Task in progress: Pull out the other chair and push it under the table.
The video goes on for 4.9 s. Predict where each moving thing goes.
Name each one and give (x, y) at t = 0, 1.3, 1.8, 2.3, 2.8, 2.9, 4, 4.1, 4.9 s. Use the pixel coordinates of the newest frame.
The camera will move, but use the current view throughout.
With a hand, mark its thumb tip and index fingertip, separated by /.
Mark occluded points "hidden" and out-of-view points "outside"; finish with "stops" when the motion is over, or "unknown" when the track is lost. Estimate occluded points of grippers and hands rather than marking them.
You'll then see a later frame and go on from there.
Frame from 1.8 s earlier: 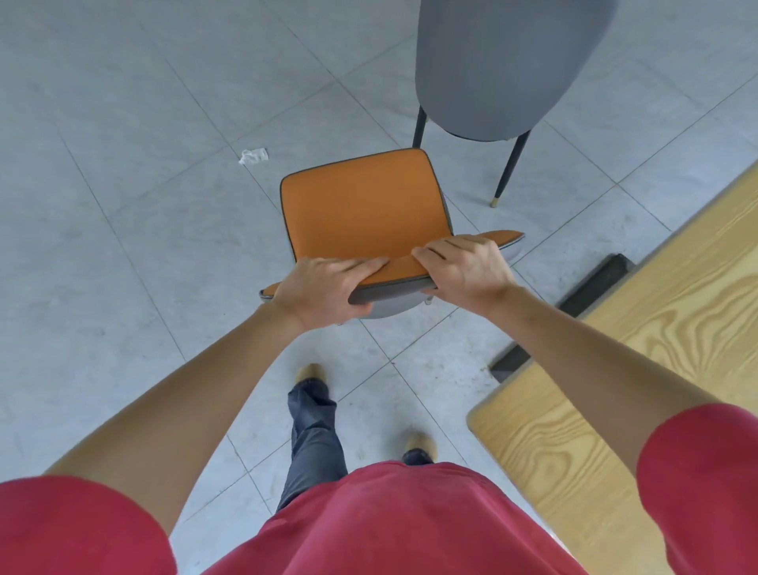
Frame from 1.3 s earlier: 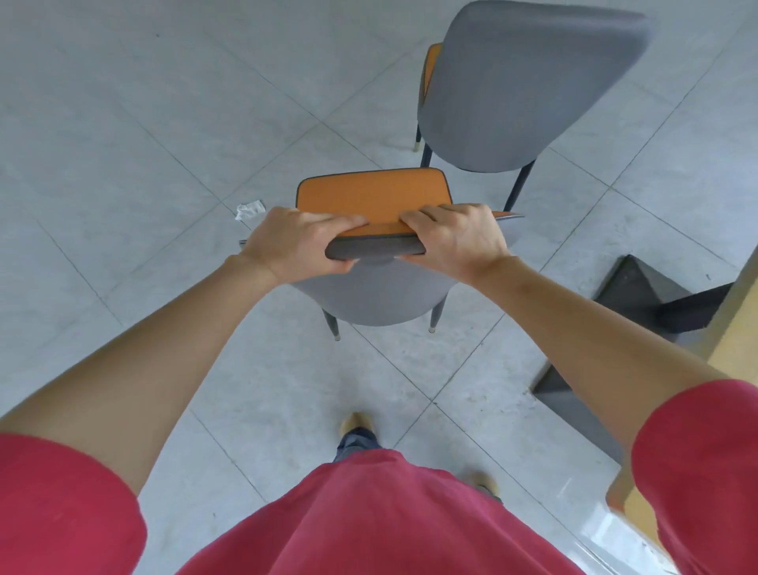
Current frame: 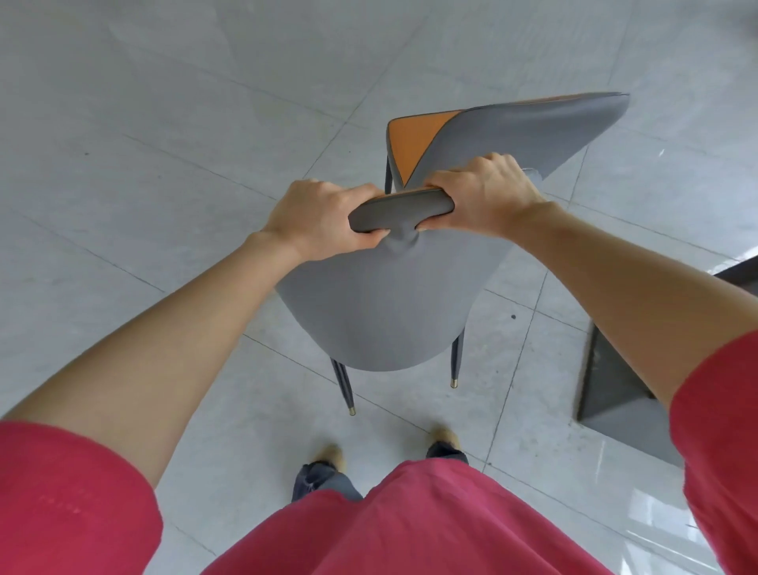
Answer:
orange and grey chair: (385, 279) (240, 406) (172, 535) outside outside (220, 562) (305, 421) (313, 414) (296, 401)
left hand: (382, 226)/(372, 203) (183, 465)/(202, 440) (116, 561)/(151, 540) outside outside (151, 558)/(179, 560) (286, 344)/(305, 353) (294, 331)/(310, 342) (262, 334)/(281, 337)
right hand: (416, 221)/(432, 192) (246, 492)/(270, 459) outside outside outside outside (281, 457)/(300, 457) (287, 441)/(303, 444) (260, 444)/(270, 433)

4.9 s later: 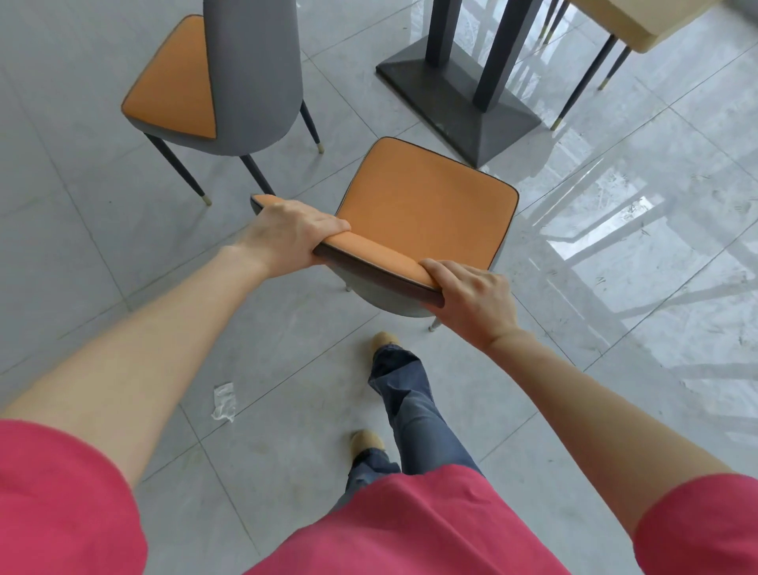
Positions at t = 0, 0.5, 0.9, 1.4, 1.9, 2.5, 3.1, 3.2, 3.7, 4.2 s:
orange and grey chair: (409, 231) (428, 200) (423, 171) (428, 112) (444, 45) (434, 36) (417, 31) (418, 26) (430, 5) (426, 8)
left hand: (322, 251)/(340, 227) (365, 207)/(380, 191) (346, 155)/(359, 138) (360, 83)/(371, 62) (381, 7)/outside outside outside outside outside outside
right hand: (428, 280)/(425, 264) (470, 235)/(464, 218) (436, 182)/(436, 169) (436, 117)/(438, 96) (455, 17)/(455, 10) (438, 35)/(449, 6) (417, 23)/outside (415, 15)/outside outside outside

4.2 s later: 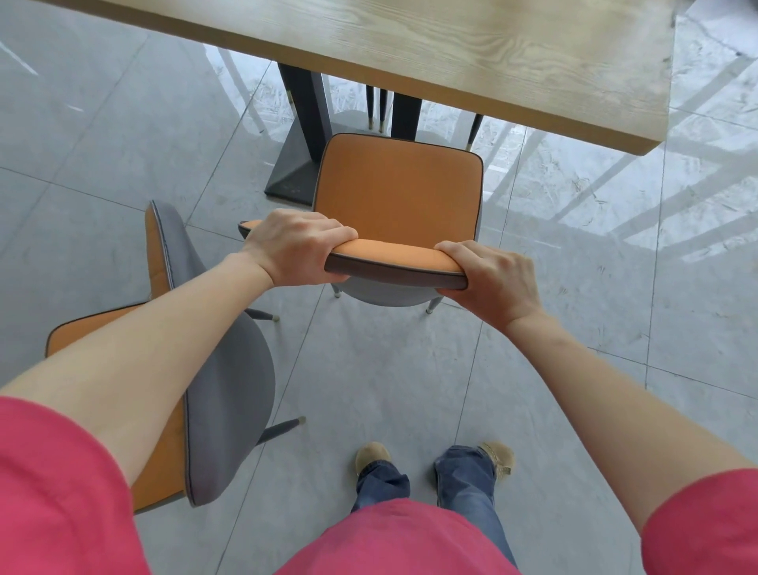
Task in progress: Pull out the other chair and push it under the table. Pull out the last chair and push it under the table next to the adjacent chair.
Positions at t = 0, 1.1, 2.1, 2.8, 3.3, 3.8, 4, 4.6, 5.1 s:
orange and grey chair: (201, 373) (201, 373) (201, 373) (161, 381) (160, 381) (134, 434) (114, 473) outside outside
left hand: (347, 261)/(349, 241) (332, 267)/(340, 232) (251, 283)/(202, 217) (214, 330)/(137, 319) (213, 335)/(142, 307) (188, 444)/(152, 381) (148, 532)/(131, 450) outside outside
right hand: (447, 275)/(444, 249) (422, 283)/(421, 251) (310, 284)/(280, 218) (193, 293)/(119, 296) (175, 291)/(155, 295) (164, 367)/(152, 369) (149, 436)/(142, 432) outside outside

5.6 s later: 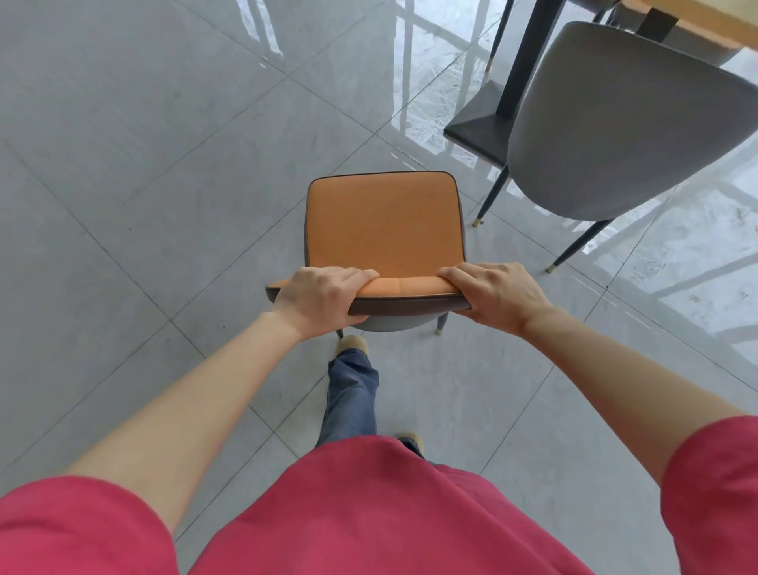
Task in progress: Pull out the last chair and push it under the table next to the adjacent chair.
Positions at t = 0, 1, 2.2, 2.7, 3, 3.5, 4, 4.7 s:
orange and grey chair: (386, 251) (336, 57) outside outside outside outside outside outside
left hand: (356, 312)/(364, 278) (319, 119)/(330, 92) (340, 13)/outside (332, 17)/outside (342, 20)/(359, 5) (380, 8)/outside outside outside
right hand: (455, 299)/(444, 275) (396, 128)/(388, 103) (403, 32)/(401, 9) (386, 36)/(391, 22) (394, 50)/(399, 30) (441, 37)/(442, 16) (460, 4)/outside (456, 4)/outside

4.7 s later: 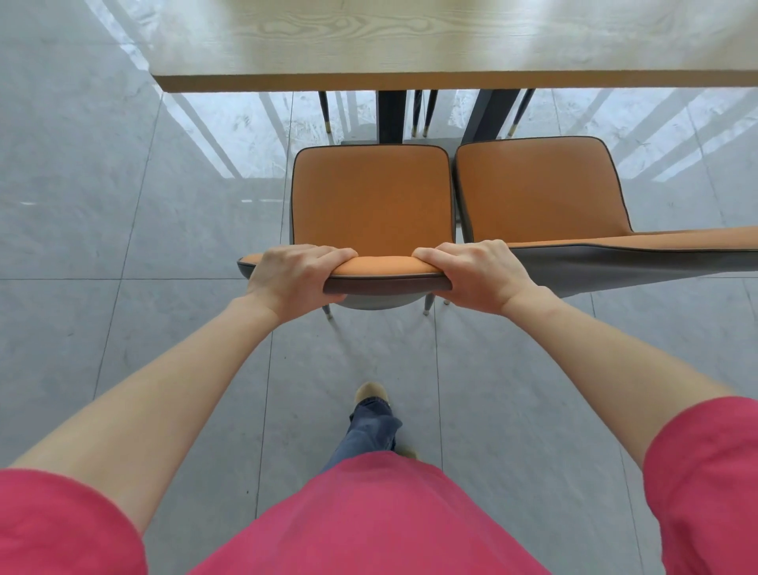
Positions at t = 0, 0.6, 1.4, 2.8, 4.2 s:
orange and grey chair: (554, 223) (554, 223) (571, 222) (585, 243) (629, 259)
orange and grey chair: (373, 231) (380, 230) (435, 229) (422, 241) (420, 247)
left hand: (333, 292)/(345, 260) (382, 302)/(380, 243) (512, 268)/(500, 250) (492, 281)/(495, 263) (514, 244)/(477, 196)
right hand: (430, 276)/(412, 249) (466, 290)/(452, 235) (623, 257)/(600, 233) (599, 285)/(578, 263) (557, 255)/(562, 206)

